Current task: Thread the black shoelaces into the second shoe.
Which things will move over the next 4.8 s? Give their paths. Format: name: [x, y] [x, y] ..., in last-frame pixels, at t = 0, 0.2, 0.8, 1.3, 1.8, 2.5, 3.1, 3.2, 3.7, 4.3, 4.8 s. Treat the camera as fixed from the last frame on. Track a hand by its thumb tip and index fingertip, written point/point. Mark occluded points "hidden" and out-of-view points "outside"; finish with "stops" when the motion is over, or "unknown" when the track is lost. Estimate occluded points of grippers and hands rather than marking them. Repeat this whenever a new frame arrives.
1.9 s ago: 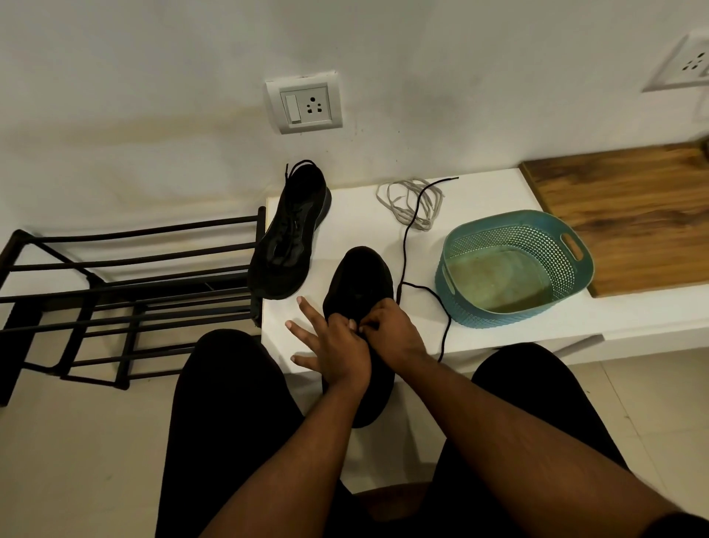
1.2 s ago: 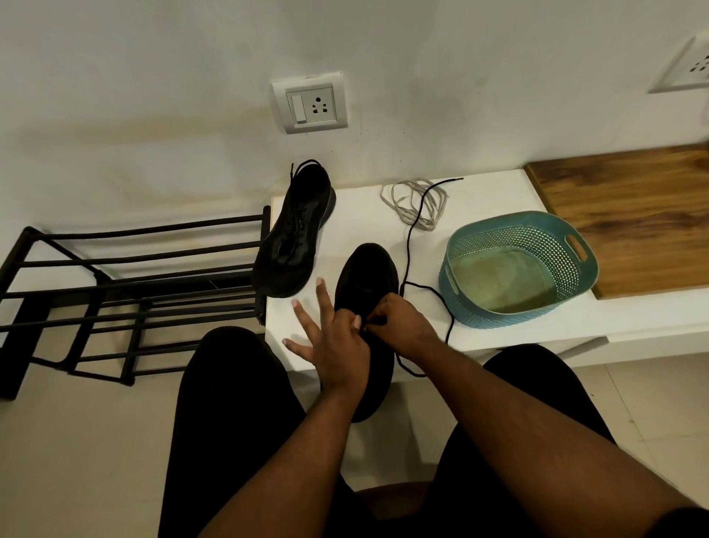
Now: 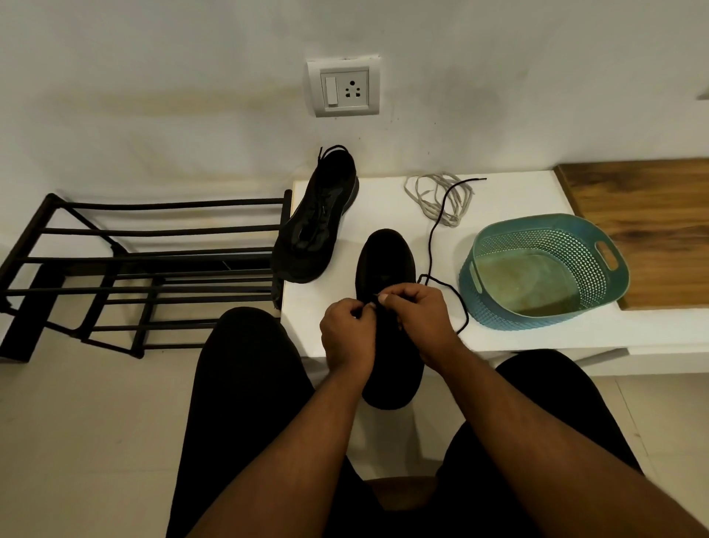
black shoe: [389, 318] [386, 319] [389, 316] [388, 315] [389, 313] [388, 311] [387, 311] [390, 308] [395, 309] [396, 309] [374, 305]
black shoelace: [425, 277] [423, 278] [427, 276] [427, 275] [430, 278] [431, 278] [428, 284] [388, 293] [393, 295] [396, 291] [394, 286]
left hand: [364, 302]/[362, 306] [356, 302]/[357, 306] [368, 305]/[364, 297] [369, 307]/[363, 297] [364, 301]/[363, 293] [359, 301]/[348, 291] [320, 268]/[324, 282] [229, 268]/[238, 274] [341, 281]/[340, 285] [361, 277]/[357, 302] [319, 294]/[326, 291]
right hand: [385, 298]/[378, 297] [383, 306]/[377, 303] [381, 298]/[377, 299] [381, 299]/[375, 301] [384, 299]/[375, 302] [373, 309]/[364, 299] [380, 325]/[390, 288] [384, 325]/[395, 286] [395, 325]/[396, 285] [421, 282]/[417, 297] [423, 280]/[426, 276]

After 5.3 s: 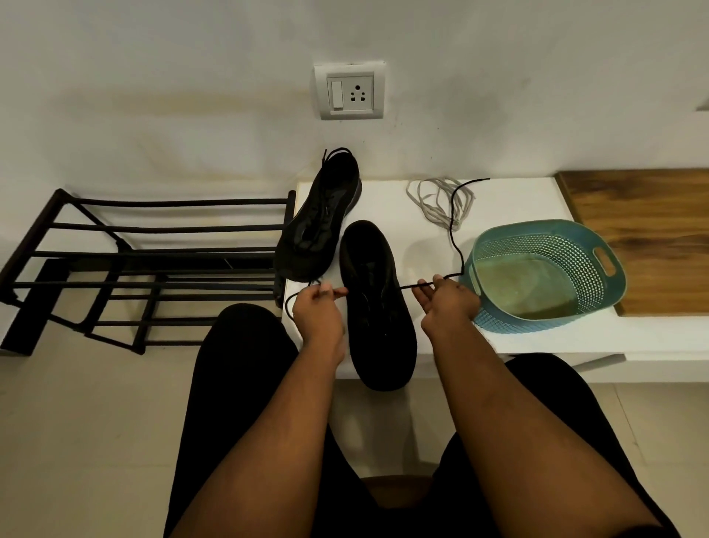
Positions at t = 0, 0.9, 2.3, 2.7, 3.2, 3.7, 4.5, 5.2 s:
black shoelace: [398, 288] [397, 289] [390, 289] [392, 283] [419, 265] [439, 261] [407, 264] [415, 268]
left hand: [322, 280]/[332, 295] [382, 298]/[383, 290] [370, 280]/[375, 287] [380, 298]/[368, 278] [390, 295]/[367, 286] [404, 313]/[369, 277] [397, 313]/[358, 274] [384, 301]/[341, 280]
right hand: [434, 278]/[435, 278] [385, 293]/[383, 297] [376, 285]/[373, 282] [398, 280]/[390, 282] [493, 165]/[493, 157] [412, 285]/[410, 285] [409, 289]/[405, 274] [400, 325]/[412, 275]

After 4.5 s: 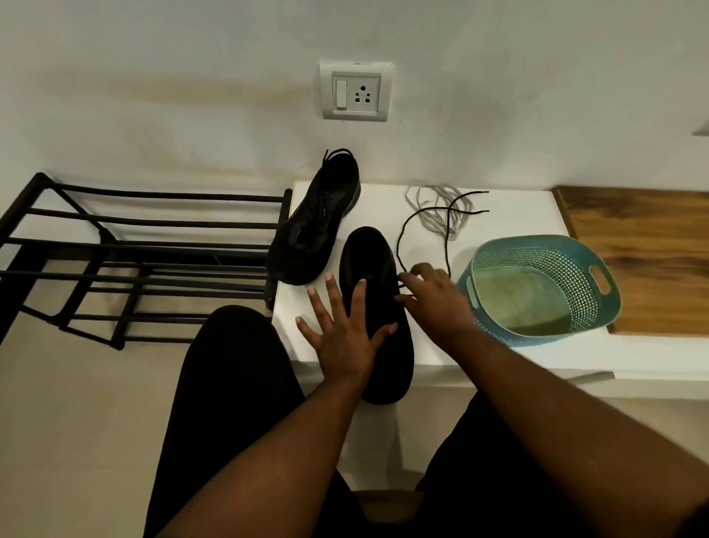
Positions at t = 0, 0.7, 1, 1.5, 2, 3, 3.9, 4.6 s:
black shoelace: [404, 272] [414, 277] [410, 293] [415, 318] [408, 299] [397, 273] [403, 284] [387, 294]
left hand: [392, 321]/[354, 280] [381, 310]/[337, 285] [385, 339]/[404, 372] [343, 330]/[347, 338] [338, 329]/[340, 321] [350, 288]/[345, 308] [352, 308]/[354, 301] [300, 261]/[308, 276]
right hand: [405, 297]/[402, 281] [396, 335]/[410, 284] [409, 308]/[407, 294] [451, 320]/[449, 304] [408, 334]/[401, 328] [372, 286]/[367, 290] [362, 291]/[358, 303] [366, 324]/[365, 287]

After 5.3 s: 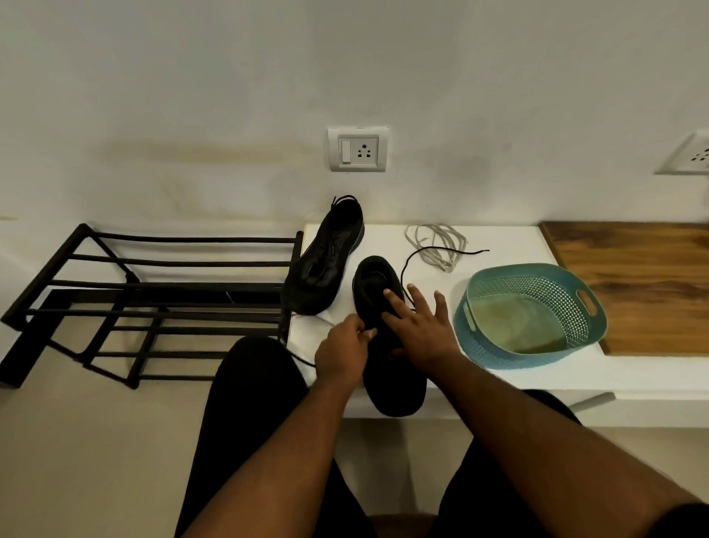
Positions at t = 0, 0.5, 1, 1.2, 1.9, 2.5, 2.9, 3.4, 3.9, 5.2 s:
black shoe: [388, 336] [377, 342] [374, 342] [378, 341] [390, 350] [393, 349] [389, 349] [388, 348] [388, 348] [384, 343]
black shoelace: [387, 310] [397, 283] [400, 277] [400, 277] [404, 286] [406, 281] [412, 287] [415, 287] [408, 296] [404, 289]
left hand: [371, 329]/[363, 329] [344, 316]/[339, 309] [366, 297]/[364, 293] [361, 300]/[361, 304] [375, 305]/[373, 315] [382, 312]/[374, 311] [374, 333]/[375, 329] [387, 297]/[381, 292] [372, 300]/[374, 302] [391, 305]/[392, 318]
right hand: [393, 348]/[382, 308] [375, 317]/[373, 312] [372, 306]/[373, 308] [368, 309]/[369, 308] [386, 320]/[378, 312] [388, 310]/[391, 311] [460, 250]/[466, 251] [462, 257]/[468, 255] [413, 297]/[410, 299] [402, 320]/[397, 318]

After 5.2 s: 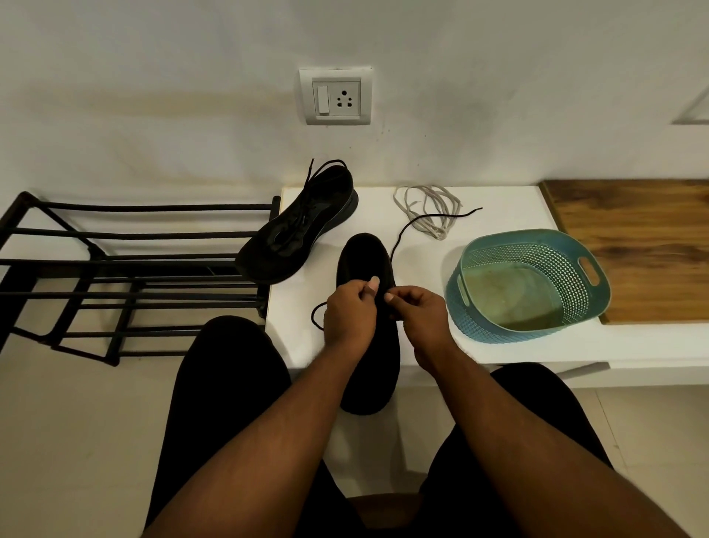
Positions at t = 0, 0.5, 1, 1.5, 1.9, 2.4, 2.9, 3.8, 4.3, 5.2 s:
black shoe: [369, 325] [366, 313] [362, 313] stops
black shoelace: [391, 263] [398, 255] [391, 260] [391, 258] [415, 254] [391, 278] [371, 304] [389, 300] [386, 287] [405, 288]
left hand: [377, 282]/[378, 296] [377, 314]/[349, 283] [373, 312]/[337, 270] [375, 315]/[339, 282] [367, 309]/[343, 283] [355, 322]/[369, 346] [343, 297]/[353, 327] [337, 311]/[336, 314] [330, 277]/[328, 278] [343, 285]/[334, 269]
right hand: [388, 297]/[383, 295] [493, 182]/[495, 169] [382, 282]/[375, 278] [443, 215]/[441, 194] [383, 305]/[399, 253] [380, 288]/[385, 275] [364, 342]/[354, 317] [381, 324]/[379, 299] [370, 271]/[365, 268] [356, 283]/[349, 282]

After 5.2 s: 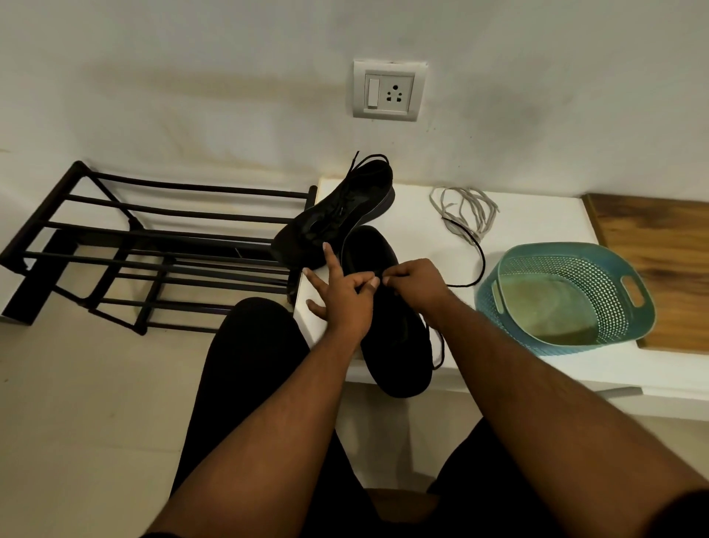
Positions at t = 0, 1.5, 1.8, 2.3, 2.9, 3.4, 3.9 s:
black shoe: [387, 312] [383, 322] [383, 322] [383, 323] [386, 325] [379, 326] [370, 326]
black shoelace: [439, 288] [441, 287] [449, 285] [437, 292] [434, 298] [438, 295] [373, 289]
left hand: [377, 279]/[369, 262] [365, 269]/[363, 267] [360, 267]/[354, 273] [357, 283]/[364, 292] [353, 293]/[359, 294] [325, 284]/[337, 288] [201, 262]/[180, 257]
right hand: [389, 279]/[382, 277] [372, 277]/[367, 271] [377, 275]/[380, 264] [374, 286]/[367, 289] [370, 290]/[366, 286] [376, 305]/[362, 283] [379, 301]/[374, 266]

